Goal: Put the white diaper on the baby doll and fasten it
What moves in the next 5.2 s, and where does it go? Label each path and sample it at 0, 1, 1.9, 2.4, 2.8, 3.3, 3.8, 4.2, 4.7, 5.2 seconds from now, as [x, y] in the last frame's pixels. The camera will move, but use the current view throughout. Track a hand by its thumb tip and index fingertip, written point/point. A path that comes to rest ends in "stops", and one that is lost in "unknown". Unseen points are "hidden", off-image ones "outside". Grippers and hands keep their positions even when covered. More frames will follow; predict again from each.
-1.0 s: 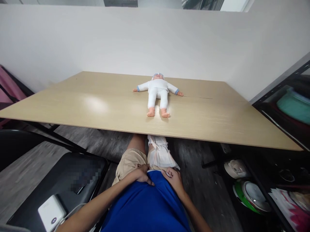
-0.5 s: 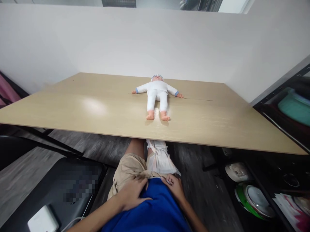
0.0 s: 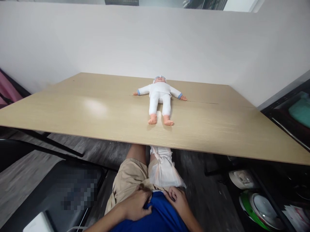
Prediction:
left hand: [150, 209]/[148, 203] [149, 209]/[148, 204] [153, 199]/[152, 199] [147, 201]/[144, 196] [147, 205]/[145, 194] unknown
right hand: [164, 190]/[172, 198] [166, 186]/[173, 197] [167, 187]/[173, 198] [167, 185]/[172, 195] [167, 184]/[172, 194] [168, 184]/[172, 193] [168, 183]/[172, 193] [168, 181]/[172, 191] [169, 180]/[170, 187] [183, 180]/[182, 187]

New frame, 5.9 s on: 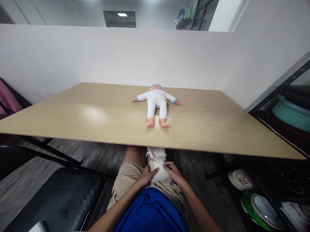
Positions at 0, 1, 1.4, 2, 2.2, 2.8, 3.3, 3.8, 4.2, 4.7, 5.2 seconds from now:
white disposable diaper: [157, 164] [161, 149] [158, 144] [158, 143] [159, 144] [157, 140] [157, 138] [159, 141] stops
left hand: [160, 166]/[158, 163] [154, 161]/[152, 150] [154, 156]/[154, 154] [148, 136]/[145, 135] [149, 135]/[147, 130] [142, 131]/[141, 132] [146, 131]/[145, 129] [170, 142]/[168, 133] stops
right hand: [163, 163]/[165, 164] [164, 160]/[167, 156] [167, 148]/[173, 144] [166, 132]/[166, 129] [166, 131]/[169, 129] [169, 136]/[173, 135] [172, 134]/[174, 136] [174, 135]/[175, 136] [172, 135]/[173, 133] [171, 134]/[171, 134] [184, 131]/[185, 137]

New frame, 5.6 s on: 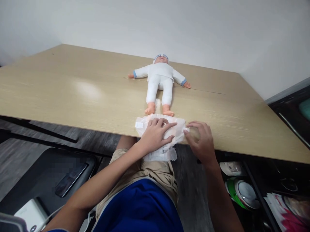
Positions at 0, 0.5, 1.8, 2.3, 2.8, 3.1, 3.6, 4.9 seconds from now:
left hand: [174, 136]/[175, 124] [174, 135]/[174, 125] [146, 121]/[147, 118] [140, 126]/[140, 121] [137, 123]/[137, 124] [136, 123]/[136, 124] [136, 121]/[136, 123] [133, 118]/[136, 119]
right hand: [186, 130]/[187, 127] [193, 131]/[192, 130] [154, 130]/[149, 122] [156, 132]/[147, 121] [153, 133]/[141, 124] [152, 133]/[141, 125] [142, 137]/[140, 122] [145, 138]/[137, 126]

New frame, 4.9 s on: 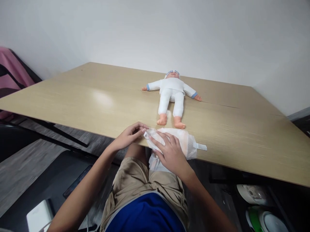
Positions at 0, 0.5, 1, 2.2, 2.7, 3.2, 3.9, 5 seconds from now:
white disposable diaper: [168, 148] [169, 147] [170, 149] [167, 139] hidden hidden [168, 107] [169, 107]
baby doll in white outfit: [172, 92] [172, 92] [172, 92] [173, 80] [177, 76] [178, 76] [172, 85] [171, 98]
left hand: [146, 129]/[149, 129] [146, 135]/[145, 130] [160, 124]/[171, 113] [184, 95]/[189, 87] [187, 78]/[189, 75] [186, 78]/[189, 75] [174, 101]/[177, 94] [159, 115]/[163, 110]
right hand: [156, 149]/[149, 136] [163, 148]/[163, 133] [164, 148]/[165, 133] [161, 121]/[162, 112] unknown

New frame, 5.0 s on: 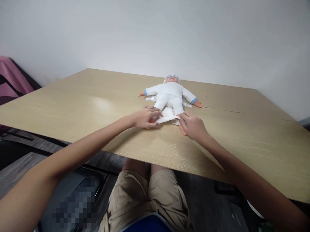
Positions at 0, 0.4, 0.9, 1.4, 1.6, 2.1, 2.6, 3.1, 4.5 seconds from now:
white disposable diaper: [168, 116] [174, 103] [172, 98] [170, 108] [170, 109] [173, 115] [171, 114] [170, 114] [170, 109]
left hand: [158, 124]/[162, 118] [164, 94]/[159, 99] [167, 85]/[164, 90] [165, 93]/[163, 102] [165, 95]/[160, 102] [185, 101]/[182, 101] [187, 112]/[185, 106] [186, 112]/[185, 104] [158, 102]/[157, 103]
right hand: [180, 119]/[177, 119] [185, 98]/[183, 100] [180, 89]/[180, 93] unknown

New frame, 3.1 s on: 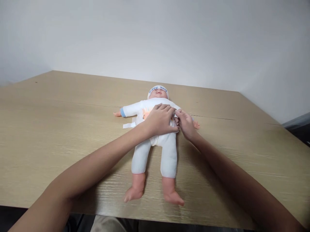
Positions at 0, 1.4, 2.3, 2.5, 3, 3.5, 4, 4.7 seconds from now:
left hand: [177, 126]/[175, 116] [141, 116]/[141, 115] [134, 122]/[127, 124] [132, 121]/[126, 125] [135, 110]/[128, 119] [149, 107]/[147, 117] [144, 112]/[143, 112] [144, 140]/[146, 141]
right hand: [175, 108]/[178, 117] [172, 117]/[165, 114] [185, 110]/[177, 109] [153, 114]/[154, 115] [140, 123]/[142, 115] [144, 118]/[140, 105] [146, 112]/[141, 106] [153, 140]/[152, 136]

